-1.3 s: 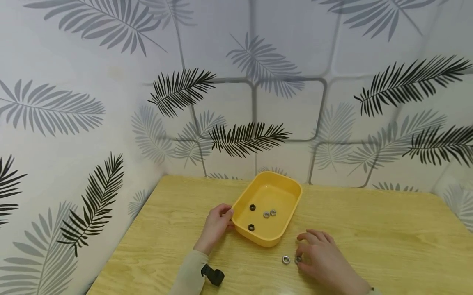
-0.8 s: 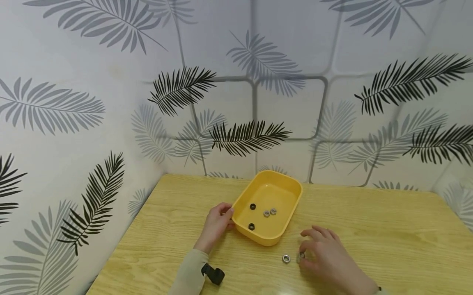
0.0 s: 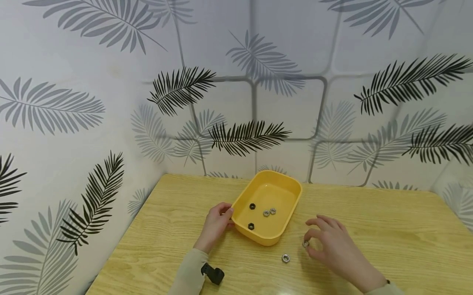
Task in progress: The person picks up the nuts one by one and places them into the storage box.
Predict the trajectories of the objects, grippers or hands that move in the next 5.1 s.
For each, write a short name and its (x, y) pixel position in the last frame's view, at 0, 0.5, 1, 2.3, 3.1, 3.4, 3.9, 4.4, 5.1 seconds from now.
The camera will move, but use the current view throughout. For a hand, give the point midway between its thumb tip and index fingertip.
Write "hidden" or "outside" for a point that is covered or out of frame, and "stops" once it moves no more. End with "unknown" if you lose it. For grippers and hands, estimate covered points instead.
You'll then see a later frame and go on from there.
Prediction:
silver hex nut: (306, 244) (308, 237) (308, 229) (304, 214) (295, 202) (291, 200) (285, 199) (280, 198) (274, 200)
right hand: (301, 239) (303, 232) (303, 224) (300, 210) (292, 199) (288, 198) (282, 195) (278, 194) (272, 196)

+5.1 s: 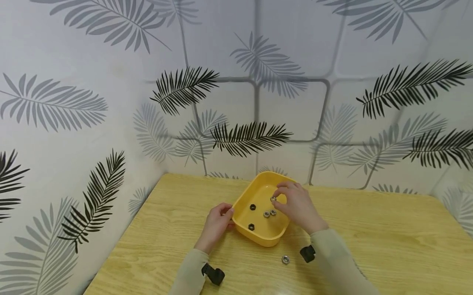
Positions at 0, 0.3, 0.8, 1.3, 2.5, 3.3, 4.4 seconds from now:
silver hex nut: (273, 199) (271, 201) (267, 206) (261, 222) stops
right hand: (272, 196) (269, 197) (265, 203) (265, 202) (283, 207) (292, 215) (290, 239)

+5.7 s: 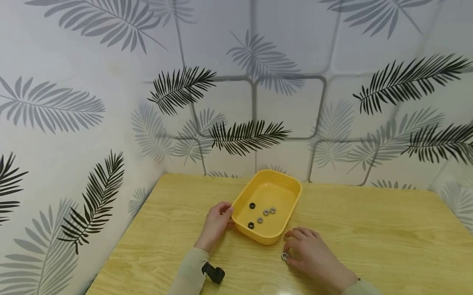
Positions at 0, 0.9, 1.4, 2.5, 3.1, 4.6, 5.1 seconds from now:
silver hex nut: (285, 256) (285, 256) (287, 257) (300, 248) (305, 238) (309, 208) (306, 200)
right hand: (283, 248) (283, 249) (285, 250) (297, 241) (301, 232) (304, 204) (303, 197)

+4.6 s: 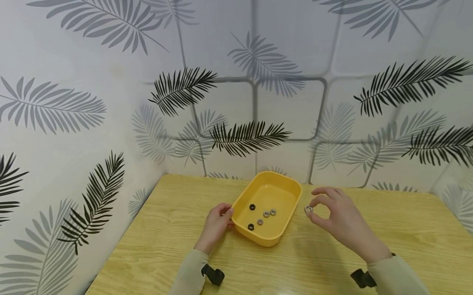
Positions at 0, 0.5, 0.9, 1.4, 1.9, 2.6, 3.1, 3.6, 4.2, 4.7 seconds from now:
silver hex nut: (309, 210) (307, 202) (304, 197) (297, 192) (290, 189) (282, 188) (278, 188) (275, 191) (273, 195) (273, 206)
right hand: (304, 206) (303, 199) (301, 196) (293, 191) (287, 188) (280, 187) (277, 187) (274, 188) (271, 192) (271, 192)

